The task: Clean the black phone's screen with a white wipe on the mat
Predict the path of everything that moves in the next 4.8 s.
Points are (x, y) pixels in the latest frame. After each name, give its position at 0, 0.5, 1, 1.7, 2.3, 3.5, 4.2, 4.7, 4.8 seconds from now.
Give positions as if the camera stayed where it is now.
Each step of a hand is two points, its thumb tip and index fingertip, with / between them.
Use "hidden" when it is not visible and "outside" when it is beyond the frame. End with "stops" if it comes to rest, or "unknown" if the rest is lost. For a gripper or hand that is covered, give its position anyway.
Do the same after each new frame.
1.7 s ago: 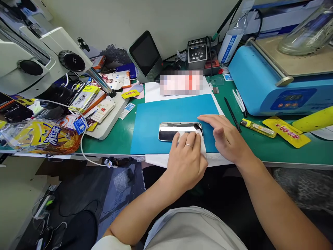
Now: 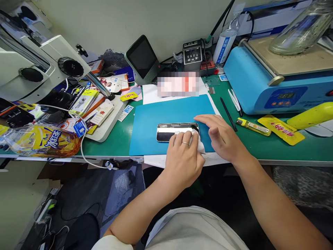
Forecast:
white wipe: (195, 140) (194, 139) (195, 130) (193, 146) (174, 138) (174, 130) (170, 132) (192, 143) (182, 140)
left hand: (196, 147)/(197, 132) (195, 144)/(195, 130) (196, 136)/(195, 124) (193, 154)/(196, 137) (169, 143)/(174, 131) (186, 138)/(179, 122) (180, 142)/(172, 124) (206, 156)/(196, 131) (193, 152)/(184, 130)

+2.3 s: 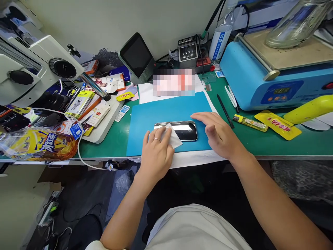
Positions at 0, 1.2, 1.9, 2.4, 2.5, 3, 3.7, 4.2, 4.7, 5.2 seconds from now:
white wipe: (171, 137) (170, 128) (166, 131) (187, 141) (178, 139) (180, 131) (184, 125) (156, 140) (121, 129) (124, 128)
black phone: (176, 131) (176, 131) (176, 131) (176, 131) (176, 131) (176, 131) (176, 131) (169, 130) (152, 130) (161, 128)
left hand: (166, 142)/(171, 129) (183, 136)/(176, 120) (177, 140)/(169, 123) (203, 153)/(192, 129) (190, 150)/(181, 128) (198, 154)/(185, 121) (210, 140)/(193, 116) (169, 146)/(174, 139) (150, 132)/(149, 118) (162, 136)/(155, 116)
right hand: (207, 127)/(188, 118) (206, 127)/(188, 118) (206, 126)/(189, 117) (206, 127)/(189, 117) (204, 127)/(189, 116) (185, 140)/(186, 116) (188, 135)/(185, 116) (189, 130)/(188, 116) (150, 137)/(154, 126) (148, 138)/(152, 125)

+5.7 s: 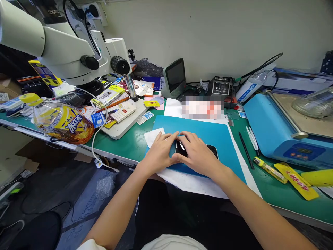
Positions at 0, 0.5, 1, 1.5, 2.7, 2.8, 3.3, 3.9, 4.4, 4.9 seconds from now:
white wipe: (153, 136) (153, 136) (153, 136) (153, 136) (153, 136) (153, 136) (166, 139) (189, 152) (214, 158) (215, 158)
left hand: (183, 155)/(181, 132) (183, 156)/(181, 133) (183, 156)/(182, 137) (182, 157)/(182, 136) (186, 139)/(181, 143) (186, 132)/(180, 140) (163, 142)/(163, 139) (191, 163)/(191, 148) (237, 197)/(220, 159) (237, 193)/(219, 156)
right hand: (172, 152)/(174, 139) (170, 152)/(173, 139) (169, 151)/(174, 137) (169, 152)/(175, 138) (238, 149)/(219, 141) (239, 148)/(221, 139) (227, 151)/(217, 140) (225, 154)/(215, 143) (231, 155)/(216, 144) (231, 157)/(216, 144)

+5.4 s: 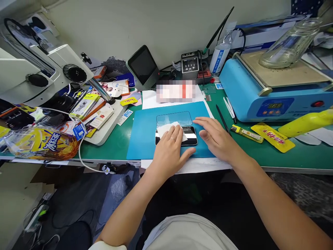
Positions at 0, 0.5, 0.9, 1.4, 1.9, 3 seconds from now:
white wipe: (170, 131) (170, 132) (172, 132) (176, 133) (180, 132) (175, 138)
left hand: (194, 149)/(182, 129) (199, 149)/(182, 129) (203, 152)/(184, 130) (206, 152)/(190, 130) (205, 149)/(193, 130) (193, 149)/(188, 135)

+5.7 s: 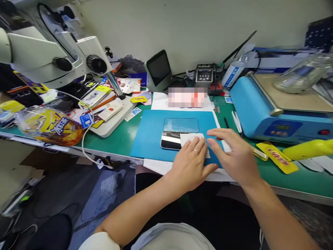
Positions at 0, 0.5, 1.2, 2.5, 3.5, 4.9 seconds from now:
white wipe: (192, 141) (185, 137) (185, 138) (187, 140) (182, 143) (184, 146)
left hand: (219, 165)/(207, 142) (206, 158)/(200, 138) (207, 159)/(201, 140) (212, 165)/(202, 144) (208, 171)/(196, 145) (205, 169)/(198, 149)
right hand: (208, 143)/(204, 134) (203, 144)/(195, 137) (198, 150)/(196, 134) (200, 149)/(200, 128) stops

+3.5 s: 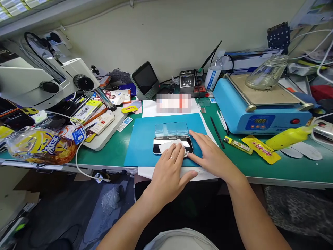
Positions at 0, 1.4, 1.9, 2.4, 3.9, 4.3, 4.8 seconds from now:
white wipe: (172, 146) (174, 149) (177, 150) (160, 148) (176, 143) (179, 140) (179, 141)
left hand: (197, 170)/(185, 146) (194, 169)/(188, 150) (200, 172)/(191, 149) (173, 162)/(167, 144) (201, 166)/(188, 142) (204, 164)/(193, 141) (203, 164)/(192, 142)
right hand: (188, 151)/(186, 130) (189, 151)/(186, 131) (193, 150)/(187, 131) (193, 149)/(187, 131) (195, 147)/(186, 131) stops

